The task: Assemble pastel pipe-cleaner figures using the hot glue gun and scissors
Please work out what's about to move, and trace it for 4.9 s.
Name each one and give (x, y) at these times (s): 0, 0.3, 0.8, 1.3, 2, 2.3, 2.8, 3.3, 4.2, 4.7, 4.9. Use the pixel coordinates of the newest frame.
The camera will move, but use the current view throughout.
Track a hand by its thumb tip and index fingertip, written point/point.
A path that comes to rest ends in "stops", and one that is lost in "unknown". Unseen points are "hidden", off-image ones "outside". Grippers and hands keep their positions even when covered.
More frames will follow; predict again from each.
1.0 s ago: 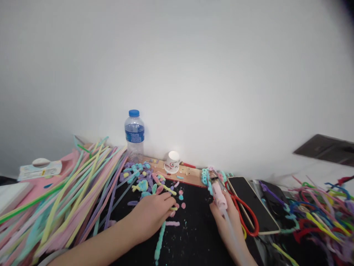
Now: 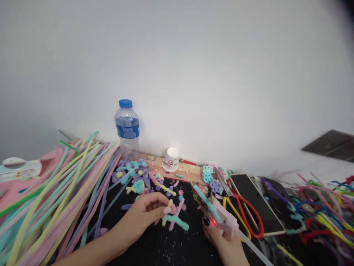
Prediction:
pink hot glue gun: (220, 214) (213, 206) (212, 218) (214, 217) (214, 218) (213, 218) (222, 218) (212, 222) (208, 222) stops
mint pipe-cleaner figure with yellow and pink crossbars: (174, 218) (178, 221) (180, 232) (182, 230) (180, 229) (180, 230) (179, 218) (170, 214) (171, 217) stops
left hand: (173, 207)/(171, 210) (174, 210)/(171, 213) (181, 231)/(180, 231) (181, 238)/(181, 227) (184, 227)/(181, 235) (183, 228)/(181, 239) (174, 208)/(173, 209) (166, 199)/(167, 197) (169, 200)/(170, 199) stops
right hand: (206, 217)/(202, 203) (206, 210)/(205, 202) (187, 231)/(189, 224) (191, 226)/(194, 215) (189, 227)/(191, 225) (188, 229)/(190, 228) (204, 218)/(199, 213) (199, 227)/(194, 223) (194, 226)/(190, 220) (194, 225)/(196, 231) (194, 225)/(196, 234)

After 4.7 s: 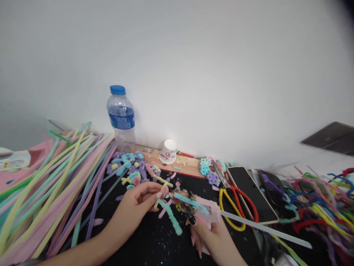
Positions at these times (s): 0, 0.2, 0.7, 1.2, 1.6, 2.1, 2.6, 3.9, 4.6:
pink hot glue gun: (204, 211) (204, 211) (205, 208) (206, 195) (206, 189) (207, 192) stops
mint pipe-cleaner figure with yellow and pink crossbars: (167, 208) (167, 208) (167, 207) (164, 205) (153, 207) (150, 207) (150, 208) (154, 214) (155, 213)
left hand: (164, 191)/(166, 190) (165, 191)/(166, 191) (164, 192)/(165, 191) (161, 189)/(162, 187) (150, 189)/(152, 186) (148, 190)/(150, 188) (149, 191)/(151, 190) (153, 200)/(156, 196) (152, 199)/(155, 194)

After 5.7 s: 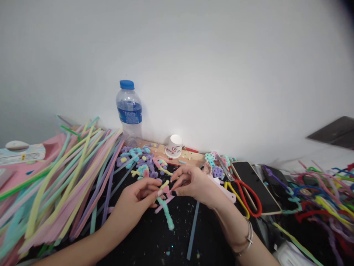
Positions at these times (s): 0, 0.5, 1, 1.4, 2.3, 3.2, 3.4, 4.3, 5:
left hand: (164, 189)/(163, 184) (163, 190)/(162, 185) (164, 189)/(163, 184) (164, 189)/(163, 184) (164, 190)/(163, 186) (164, 191)/(164, 199) stops
right hand: (174, 193)/(173, 181) (174, 193)/(173, 181) (174, 194)/(172, 183) (173, 194)/(169, 192) (173, 192)/(169, 194) stops

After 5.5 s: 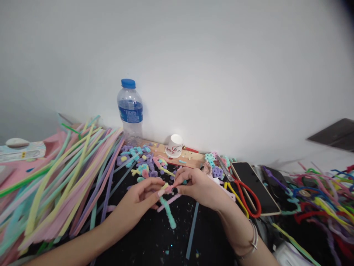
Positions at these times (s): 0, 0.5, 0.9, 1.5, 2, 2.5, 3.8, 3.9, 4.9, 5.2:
mint pipe-cleaner figure with yellow and pink crossbars: (166, 204) (166, 206) (166, 206) (166, 207) (166, 209) (167, 206) (167, 213) (167, 213) (162, 196) (162, 195)
left hand: (165, 190)/(166, 184) (165, 190)/(166, 197) (164, 189)/(166, 196) (164, 191)/(166, 198) (164, 191)/(167, 198) (164, 189)/(160, 188) (165, 195)/(164, 195) (166, 195)/(165, 195) (165, 194)/(166, 183) (166, 194)/(168, 180)
right hand: (176, 189)/(172, 190) (173, 192)/(170, 195) (173, 192)/(170, 194) (174, 194)/(171, 196) (174, 195)/(169, 197) (174, 194)/(172, 193) (172, 190)/(170, 193) (173, 189)/(171, 192) (175, 178)/(174, 183) (172, 193)/(170, 191)

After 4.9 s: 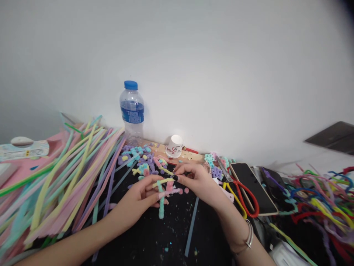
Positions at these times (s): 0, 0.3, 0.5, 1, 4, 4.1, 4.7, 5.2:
pink hot glue gun: (215, 183) (215, 183) (215, 183) (207, 180) hidden hidden hidden (204, 207)
right hand: (175, 177)/(174, 182) (172, 191)/(171, 190) (174, 191)/(170, 190) (214, 181)/(211, 173) unknown

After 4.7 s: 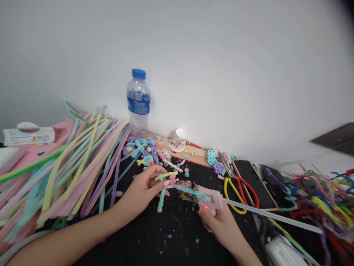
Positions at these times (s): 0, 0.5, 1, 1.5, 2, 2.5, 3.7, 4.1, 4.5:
pink hot glue gun: hidden (208, 199) (214, 189) (207, 181) (210, 182) stops
mint pipe-cleaner figure with yellow and pink crossbars: (164, 188) (164, 187) (164, 187) (166, 190) (168, 199) (171, 199) stops
left hand: (169, 180)/(168, 175) (168, 180)/(166, 175) (168, 179)/(166, 174) (171, 183)/(170, 177) (176, 192)/(176, 187) (175, 194)/(179, 185) (174, 200)/(178, 185) stops

